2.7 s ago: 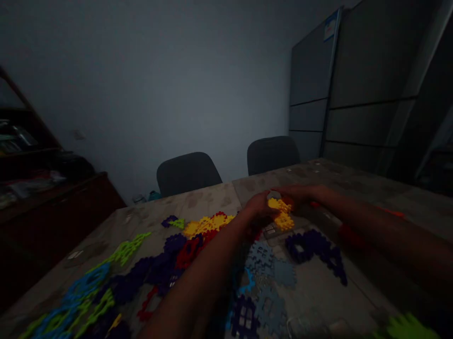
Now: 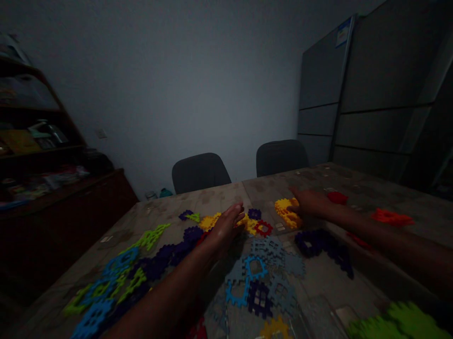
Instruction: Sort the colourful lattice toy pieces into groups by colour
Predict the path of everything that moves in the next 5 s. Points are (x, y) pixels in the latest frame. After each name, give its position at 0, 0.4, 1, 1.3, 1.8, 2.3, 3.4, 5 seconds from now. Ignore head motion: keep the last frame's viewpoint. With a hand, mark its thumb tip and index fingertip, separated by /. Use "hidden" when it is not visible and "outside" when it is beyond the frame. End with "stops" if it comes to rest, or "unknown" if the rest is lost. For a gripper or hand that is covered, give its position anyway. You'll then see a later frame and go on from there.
pile of mixed-colour lattice pieces: (198, 252) (198, 252) (198, 252) (198, 252) (198, 252) (196, 275) (202, 269) (198, 298)
left hand: (239, 206)/(244, 204) (182, 239)/(190, 232) unknown
right hand: (289, 208)/(290, 198) (284, 222)/(289, 213) (286, 214)/(292, 204) unknown

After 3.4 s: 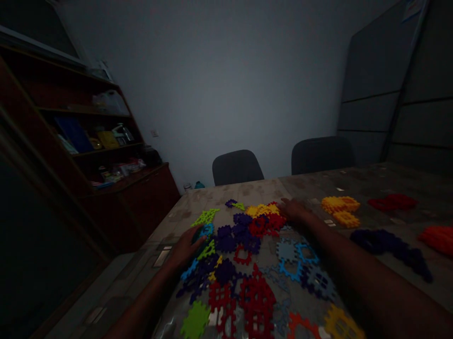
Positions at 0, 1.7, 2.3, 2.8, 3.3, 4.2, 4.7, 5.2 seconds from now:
pile of mixed-colour lattice pieces: (248, 250) (251, 271) (254, 268) (254, 279) stops
orange lattice frame: (303, 330) hidden hidden hidden outside outside outside outside
right hand: (278, 211)/(282, 204) (303, 233)/(306, 227) (285, 227)/(287, 220) (319, 306)/(305, 259) outside/(303, 309) outside outside unknown

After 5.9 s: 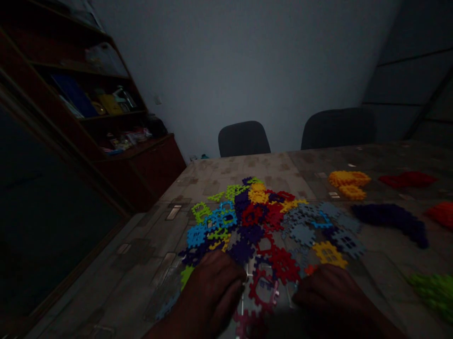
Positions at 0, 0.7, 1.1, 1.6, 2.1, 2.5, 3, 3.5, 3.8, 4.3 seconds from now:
left hand: (244, 287)/(251, 286) (230, 267)/(244, 265) (268, 317)/(267, 292) (285, 314)/(281, 290) outside/(302, 326) outside/(254, 297) (251, 317)/(252, 278) (219, 272)/(227, 256) (257, 331)/(259, 297) outside/(261, 299)
right hand: (311, 303)/(298, 305) (291, 315)/(284, 318) (312, 303)/(300, 300) (317, 292)/(305, 295) (316, 279)/(301, 269) (302, 275)/(282, 242) (289, 269)/(273, 236) (244, 307)/(238, 277) (296, 255)/(275, 235) (292, 275)/(277, 245)

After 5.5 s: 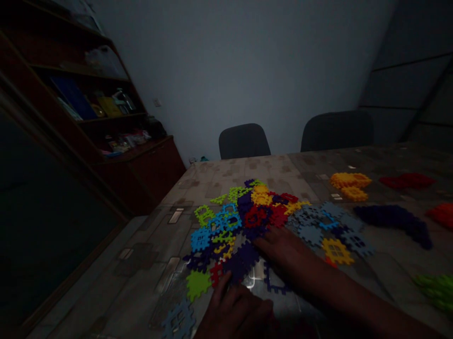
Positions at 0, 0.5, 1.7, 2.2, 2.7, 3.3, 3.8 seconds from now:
stack of red lattice pieces: hidden (214, 275) (213, 275) (200, 265) (244, 315) (252, 325) (260, 332)
bunch of red lattice frames: hidden (275, 280) (303, 296) hidden hidden hidden hidden
left hand: (262, 330)/(270, 309) (218, 272)/(221, 262) (210, 281)/(220, 246) (194, 271)/(199, 239) outside/(249, 280) outside/(253, 283) outside/(269, 302)
right hand: (272, 253)/(258, 252) (298, 290)/(298, 305) (312, 299)/(292, 272) unknown

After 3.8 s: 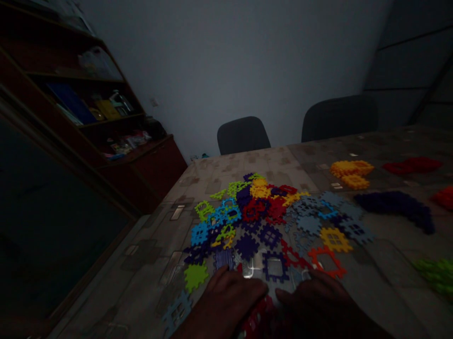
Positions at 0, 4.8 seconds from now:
stack of red lattice pieces: (258, 317) (294, 257)
left hand: outside/(267, 290) (290, 277)/(297, 228)

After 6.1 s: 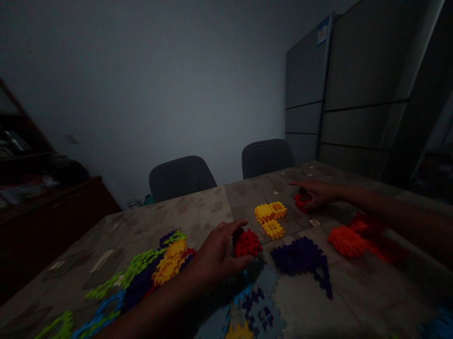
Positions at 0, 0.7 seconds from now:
stack of red lattice pieces: (247, 245) (259, 232)
left hand: (247, 257)/(247, 223) (258, 243)/(257, 208)
right hand: (298, 206)/(292, 192) (286, 202)/(280, 189)

